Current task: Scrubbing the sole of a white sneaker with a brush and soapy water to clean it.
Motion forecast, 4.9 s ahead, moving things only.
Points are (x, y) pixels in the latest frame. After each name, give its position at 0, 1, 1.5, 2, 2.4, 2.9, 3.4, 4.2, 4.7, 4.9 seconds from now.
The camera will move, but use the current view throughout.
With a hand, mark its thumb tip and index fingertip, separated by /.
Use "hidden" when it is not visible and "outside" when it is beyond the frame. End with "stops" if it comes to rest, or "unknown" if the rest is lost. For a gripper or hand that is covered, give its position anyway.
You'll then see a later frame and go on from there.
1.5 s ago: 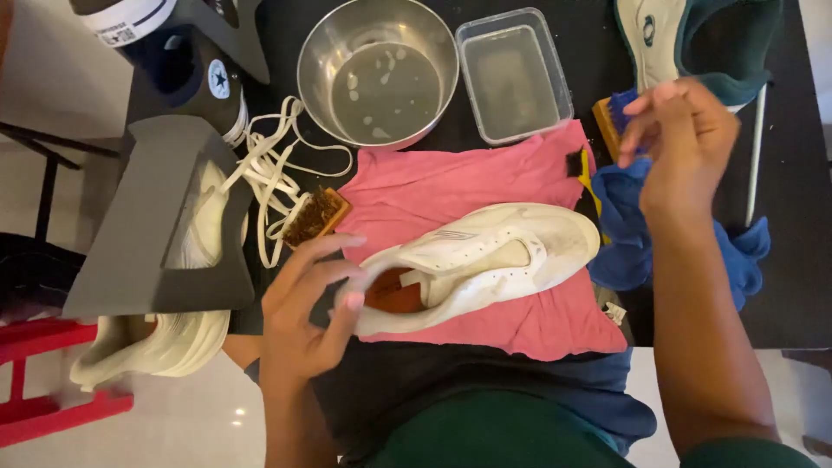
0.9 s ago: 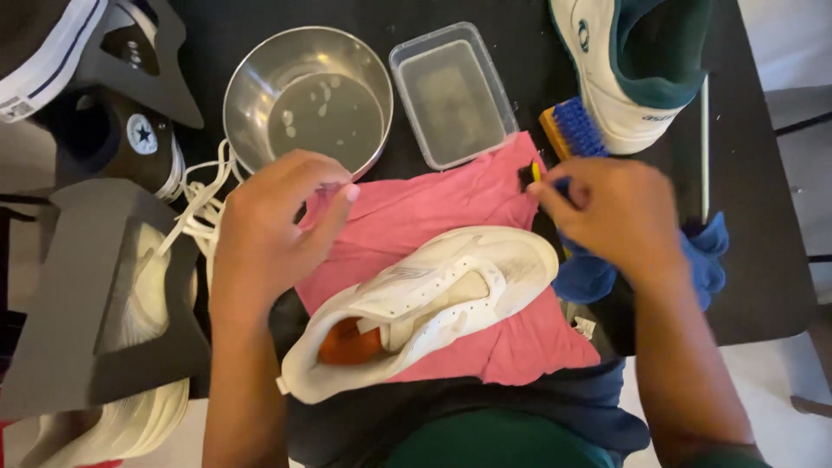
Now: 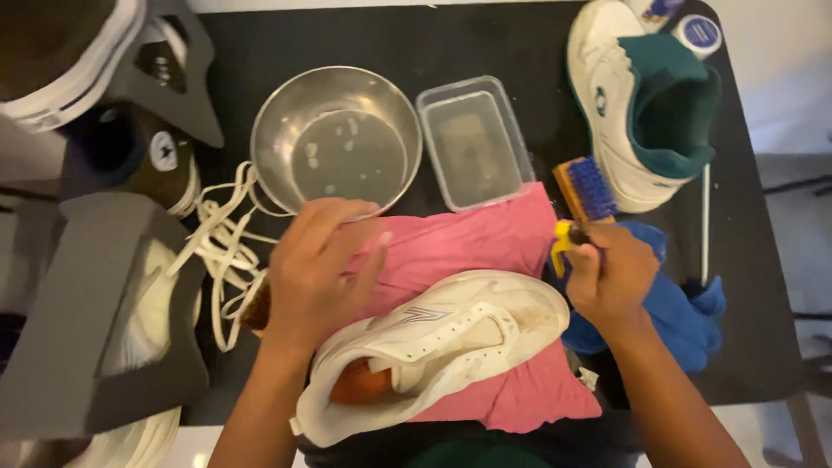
yellow long-handled small brush: (562, 244) (452, 205) (420, 140) (398, 160) (395, 157) (394, 140) (486, 121) (526, 238) (517, 237) (517, 237)
left hand: (387, 232)/(378, 231) (363, 230)/(370, 229) (371, 215)/(359, 232) (373, 224)/(367, 237) (352, 222)/(359, 240) (369, 223)/(367, 225) (380, 225)/(376, 198) (393, 226)/(394, 219) (388, 231)/(392, 232) (387, 234)/(384, 238)
right hand: (579, 244)/(575, 231) (495, 203)/(532, 214) (480, 143)/(453, 118) (445, 162)/(429, 153) (443, 162)/(433, 149) (447, 144)/(442, 149) (570, 116)/(533, 124) (591, 212)/(617, 209) (576, 196)/(607, 224) (579, 192)/(604, 197)

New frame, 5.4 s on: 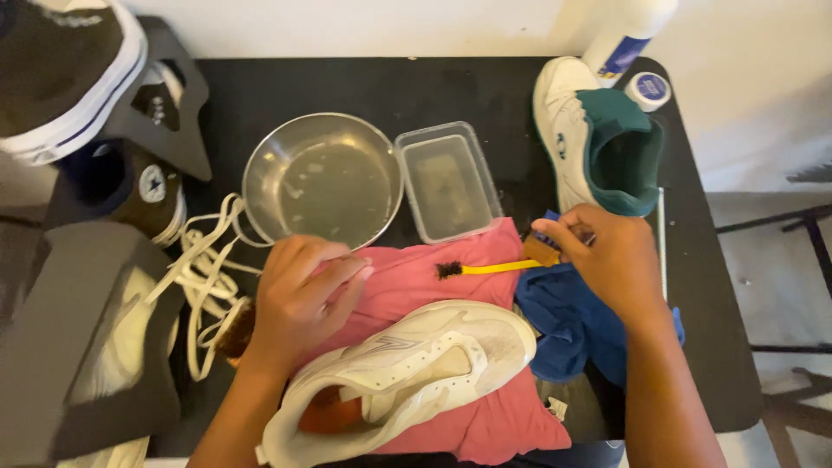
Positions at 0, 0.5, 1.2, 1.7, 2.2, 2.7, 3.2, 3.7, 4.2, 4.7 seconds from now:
wooden brush with blue bristles: (546, 242) (361, 301) (328, 167) (326, 176) (313, 186) (330, 133) (457, 158) (445, 161) (438, 177) (441, 175)
left hand: (363, 269)/(362, 271) (368, 318)/(345, 260) (359, 274)/(306, 228) (324, 242)/(313, 262) (331, 247)/(324, 256) (335, 253)/(323, 245) (434, 302)/(453, 261) (423, 288)/(439, 264) (421, 283)/(432, 271) (421, 289)/(433, 273)
right hand: (541, 222)/(560, 237) (357, 277)/(381, 289) (326, 199)/(342, 116) (330, 204)/(330, 157) (324, 203)/(310, 176) (326, 143)/(323, 92) (444, 152)/(457, 120) (433, 160)/(441, 139) (424, 173)/(443, 157) (424, 169)/(440, 153)

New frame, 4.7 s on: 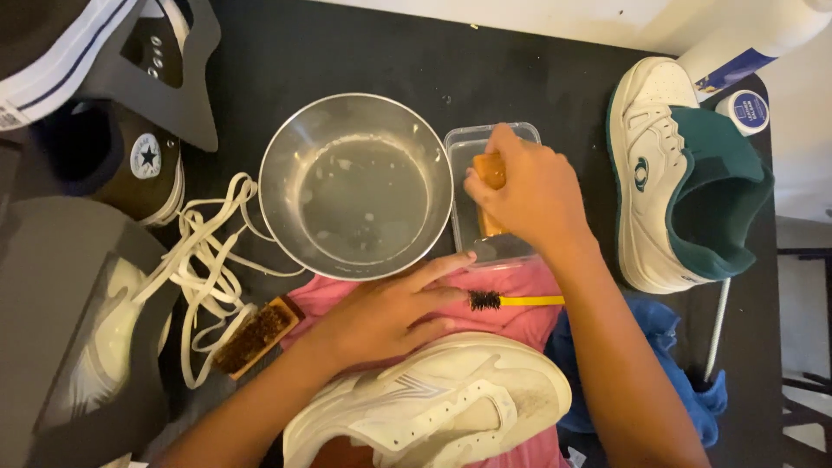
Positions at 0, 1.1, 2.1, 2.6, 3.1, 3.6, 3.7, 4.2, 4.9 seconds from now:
white unlaced sneaker: (432, 408) (432, 408) (436, 403) (452, 403) (430, 376) (436, 381) (449, 364) (448, 376) (442, 371)
wooden brush with blue bristles: (490, 190) (537, 241) (613, 272) (642, 333) (491, 415) (461, 447) outside outside (536, 401)
left hand: (451, 330)/(466, 309) (456, 359)/(402, 362) outside outside/(365, 435) outside/(356, 391) outside/(346, 406) outside/(345, 407) outside/(339, 415) outside/(356, 410)
right hand: (471, 178)/(492, 161) (570, 233)/(571, 200) (658, 271)/(625, 244) (648, 366)/(676, 310) (436, 427)/(494, 401) (455, 398)/(463, 429) outside (410, 447)/(433, 466) (500, 419)/(548, 382)

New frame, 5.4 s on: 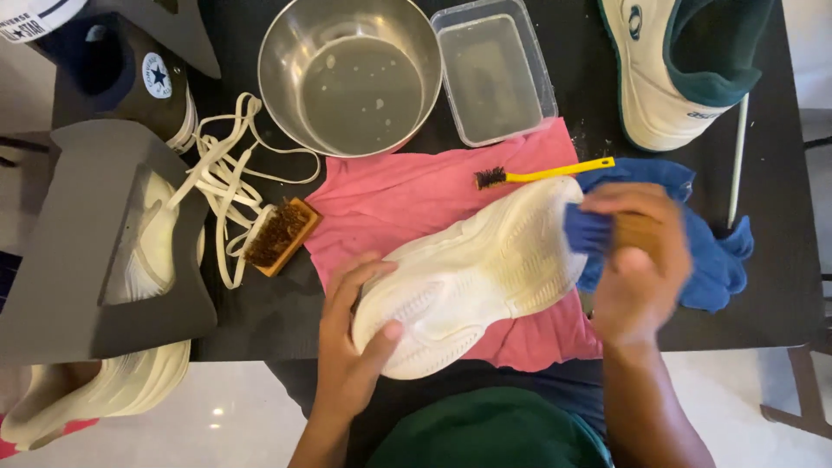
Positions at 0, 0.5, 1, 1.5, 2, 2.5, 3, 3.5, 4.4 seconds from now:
white unlaced sneaker: (471, 277) (466, 270) (470, 261) (471, 248) (466, 255) (468, 261) (461, 266) (458, 252) (442, 272)
wooden brush with blue bristles: (611, 233) (505, 285) (510, 314) (491, 309) (483, 285) (515, 314) (508, 308) (458, 295) (455, 286)
left hand: (397, 321)/(393, 272) (433, 346)/(385, 263) (422, 335)/(377, 259) (425, 337)/(384, 266) (413, 331)/(378, 255) (419, 328)/(383, 261) (414, 328)/(381, 262) (410, 317)/(380, 259) (423, 330)/(379, 261)
right hand: (634, 257)/(601, 208) (472, 260)/(487, 278) (465, 297)/(482, 295) (459, 293)/(456, 287) (459, 277)/(445, 271) (472, 296)/(480, 297) (483, 278)/(485, 288) (395, 306)/(402, 322) (415, 254)/(429, 268)

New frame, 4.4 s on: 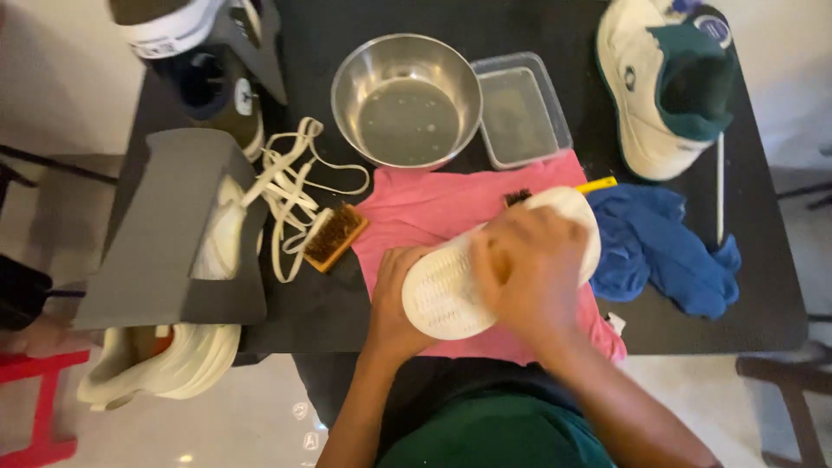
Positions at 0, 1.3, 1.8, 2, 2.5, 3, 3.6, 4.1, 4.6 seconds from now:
white unlaced sneaker: (487, 260) (503, 255) (508, 259) (506, 258) (502, 259) (502, 261) (494, 258) stops
wooden brush with blue bristles: (507, 263) (541, 293) (590, 245) (557, 306) (602, 283) (611, 246) (555, 293) (548, 290) (563, 279)
left hand: (469, 313)/(433, 250) (466, 306)/(438, 250) (473, 314)/(438, 250) (467, 317)/(438, 258) (468, 300)/(432, 251) (459, 297)/(429, 254) (458, 295)/(421, 249) (457, 296)/(424, 251) (459, 306)/(420, 253)
right hand: (474, 235)/(484, 249) (525, 260)/(529, 283) (562, 218)/(571, 232) (495, 301)/(510, 311) (564, 249)/(575, 287) (595, 218)/(599, 257) (534, 254)/(535, 292) (518, 246)/(532, 298) (543, 245)/(550, 278)

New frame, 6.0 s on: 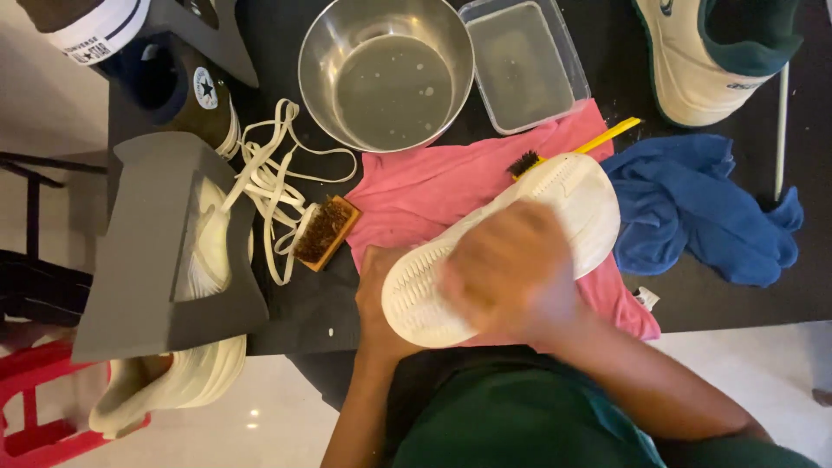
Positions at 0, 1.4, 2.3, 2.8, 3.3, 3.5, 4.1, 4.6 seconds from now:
wooden brush with blue bristles: (484, 286) (557, 262) (575, 240) (575, 264) (560, 266) (597, 255) (574, 216) (550, 254)
left hand: (460, 311)/(418, 254) (464, 313)/(425, 255) (461, 305)/(426, 257) (474, 293)/(432, 260) (458, 312)/(418, 249) (461, 327)/(416, 251) (461, 317)/(416, 250) (458, 321)/(415, 257)
right hand: (444, 259)/(463, 273) (544, 227)/(564, 275) (558, 211)/(567, 225) (555, 230)/(564, 249) (550, 287)/(571, 261) (554, 250)/(604, 279) (565, 222)/(581, 192) (519, 255)/(530, 244)

